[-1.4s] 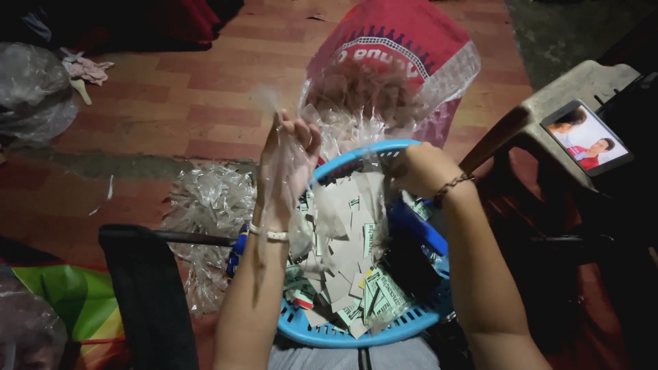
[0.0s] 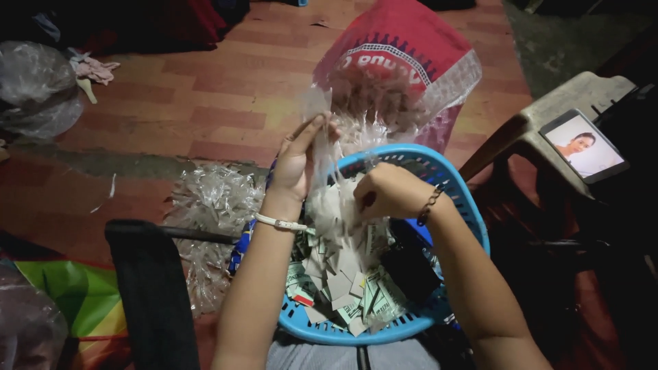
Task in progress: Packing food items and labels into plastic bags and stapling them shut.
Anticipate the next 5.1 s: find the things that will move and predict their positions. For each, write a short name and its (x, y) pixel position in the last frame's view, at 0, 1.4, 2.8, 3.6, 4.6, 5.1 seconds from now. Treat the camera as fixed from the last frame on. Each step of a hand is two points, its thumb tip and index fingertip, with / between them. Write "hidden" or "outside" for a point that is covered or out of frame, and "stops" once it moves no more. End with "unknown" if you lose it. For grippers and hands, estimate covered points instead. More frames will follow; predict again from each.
blue stapler: (419, 230) (419, 230) (419, 230) (419, 230) (419, 230) (432, 196)
bunch of clear plastic packets: (329, 185) (319, 203) (352, 193) (355, 198) stops
left hand: (321, 121)/(323, 114) (339, 133)/(338, 116) (367, 129)/(367, 123) (368, 146)/(375, 134) (377, 138)/(377, 135) (368, 129)/(371, 130)
right hand: (362, 218)/(359, 211) (286, 186)/(281, 147) (377, 136)/(404, 139) (374, 144)/(400, 144) (388, 135)/(404, 112) (417, 210)/(432, 193)

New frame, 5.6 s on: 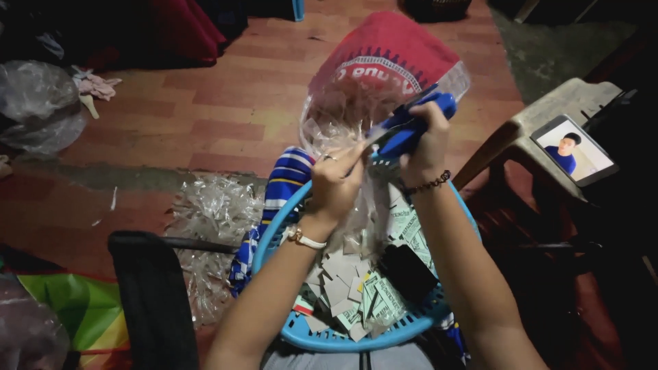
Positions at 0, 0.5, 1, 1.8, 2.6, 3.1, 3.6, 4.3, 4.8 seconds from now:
blue stapler: (413, 122) (413, 136) (411, 140) (416, 223) (420, 238) stops
black hole punch: (407, 271) (407, 271) (407, 271) (407, 271) (451, 199) (419, 203) (417, 212) (404, 279) (404, 279)
bunch of clear plastic packets: (360, 211) (369, 220) (369, 224) (357, 211) (340, 228) (333, 236) (333, 237) (315, 282) (315, 282)
green printed paper label: (376, 136) (383, 152) (379, 147) (372, 140) (396, 184) (396, 194) (397, 195) hidden hidden
left hand: (358, 150)/(367, 142) (376, 166)/(383, 156) (379, 173)/(382, 167) (358, 149)/(358, 155) (379, 186)/(383, 179) (384, 193)/(393, 184) (385, 200)/(394, 193) (333, 162)/(317, 173) (299, 128)/(307, 143)
right hand: (407, 107)/(414, 109) (450, 102)/(438, 129) (438, 103)/(425, 130) (394, 215)/(413, 214) (448, 226)/(471, 206) (415, 229)/(436, 186) (416, 233)/(432, 212) (395, 156)/(396, 159) (345, 132)/(358, 134)

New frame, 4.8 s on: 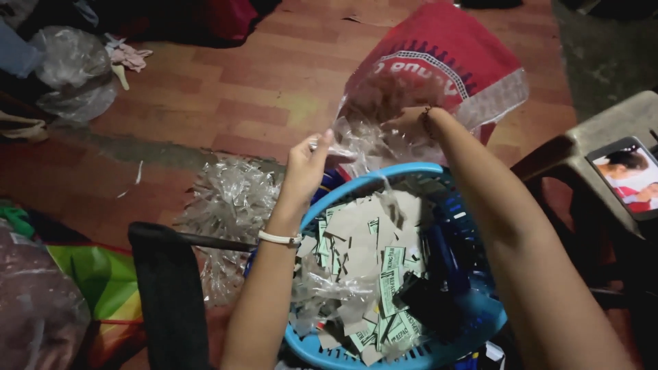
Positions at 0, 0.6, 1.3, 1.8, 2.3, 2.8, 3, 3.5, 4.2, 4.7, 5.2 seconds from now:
bunch of clear plastic packets: hidden (440, 101) (368, 210) (316, 148) (328, 173) (334, 168) (352, 185) (393, 205) (390, 205) stops
left hand: (333, 132)/(340, 148) (344, 135)/(349, 130) (380, 157)/(401, 215) (335, 143)/(337, 139) (344, 150)/(346, 145) (333, 137)/(349, 138) (363, 151)/(380, 152) (420, 180)/(410, 213) (414, 183)/(421, 174) (405, 169)/(420, 171) (408, 164)/(410, 165)
right hand: (378, 130)/(391, 133) (450, 97)/(429, 104) (409, 182)/(382, 194) (357, 130)/(354, 114) (351, 119)/(351, 116) (489, 60)/(490, 73) (446, 138)/(446, 135) (424, 150)/(429, 141) (413, 155)/(420, 141) (412, 161)/(424, 138) (409, 164)/(422, 152)

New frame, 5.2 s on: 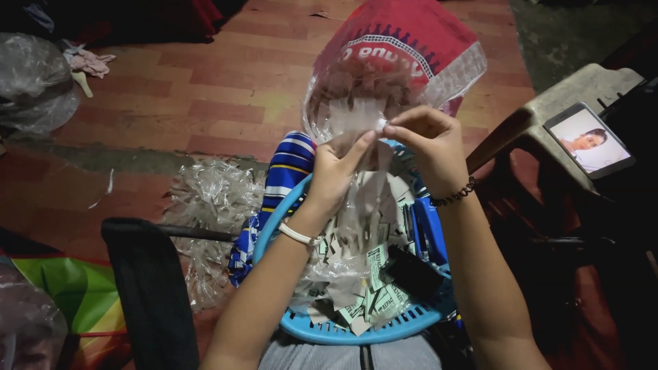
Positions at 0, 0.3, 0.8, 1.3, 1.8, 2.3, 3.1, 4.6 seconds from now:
bunch of clear plastic packets: (362, 175) (364, 176) (369, 179) (367, 183) (369, 189) (369, 189) (343, 166) (364, 205)
left hand: (377, 129)/(380, 131) (386, 140)/(391, 139) (396, 153)/(403, 151) (372, 136)/(391, 139) (378, 160)/(398, 141) (377, 142)/(385, 129) (347, 120)/(352, 117) (380, 157)/(387, 153)
right hand: (380, 131)/(390, 119) (379, 136)/(389, 127) (386, 126)/(400, 96) (382, 144)/(392, 131) (383, 136)/(389, 129) (385, 119)/(397, 108) (381, 266)/(379, 245) (388, 147)/(413, 146)

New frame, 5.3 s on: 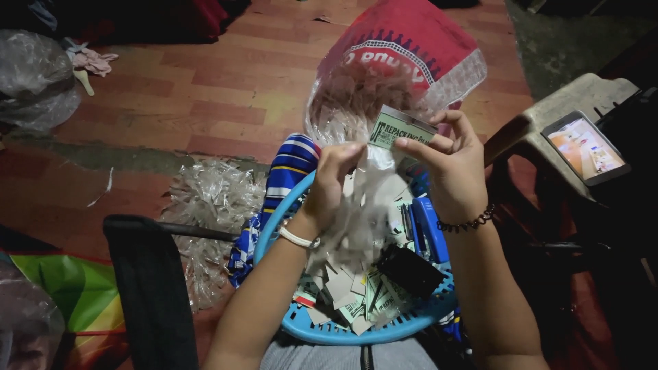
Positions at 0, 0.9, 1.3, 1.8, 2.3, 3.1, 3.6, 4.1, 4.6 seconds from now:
blue stapler: (429, 228) (421, 217) (479, 142) (432, 125) (436, 137) (451, 145) (415, 232) stops
bunch of clear plastic packets: (365, 206) (361, 204) (360, 205) (366, 213) (365, 220) (360, 204) (343, 195) (334, 190) (339, 197)
green printed paper label: (402, 131) (387, 130) (383, 127) (393, 146) (396, 154) (363, 127) (331, 114) (307, 115) (327, 122)
left hand: (364, 145)/(378, 159) (387, 145)/(386, 139) (378, 146)/(380, 139) (380, 153)/(382, 148) (393, 165)/(397, 158) (370, 149)/(365, 157) (330, 122)/(323, 142) (311, 122)/(288, 106) (325, 132)/(315, 111)
right hand: (400, 143)/(431, 123) (409, 222)/(434, 219) (482, 115)/(486, 111) (455, 93)/(438, 109) (466, 101)/(449, 128) (442, 104)/(443, 133) (410, 120)/(413, 126) (354, 104)/(359, 97) (355, 130)/(363, 128)

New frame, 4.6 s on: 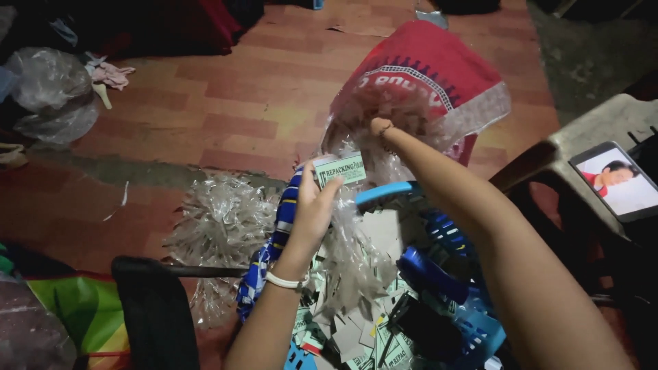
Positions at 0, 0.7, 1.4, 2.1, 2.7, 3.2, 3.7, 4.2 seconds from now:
bunch of clear plastic packets: (352, 247) (359, 264) (370, 300) (353, 306) stops
green printed paper label: (339, 170) (367, 181) (362, 184) (356, 186) stops
bunch of clear plastic packets: hidden (419, 116) (358, 223) (387, 260) (365, 233) (356, 226) (380, 243) (385, 252)
left hand: (337, 179)/(326, 154) (361, 196)/(342, 166) (407, 249)/(369, 201) (425, 258)/(439, 252) (379, 200)/(388, 229) (361, 190)/(365, 206) (408, 228)/(424, 237) (409, 227)/(414, 239)
right hand: (369, 157)/(377, 153) (421, 81)/(418, 84) (369, 178)/(366, 185) (380, 135)/(383, 129) (428, 124)/(431, 124) (575, 160)/(594, 177) (414, 245)/(408, 244) (416, 200)/(412, 164)

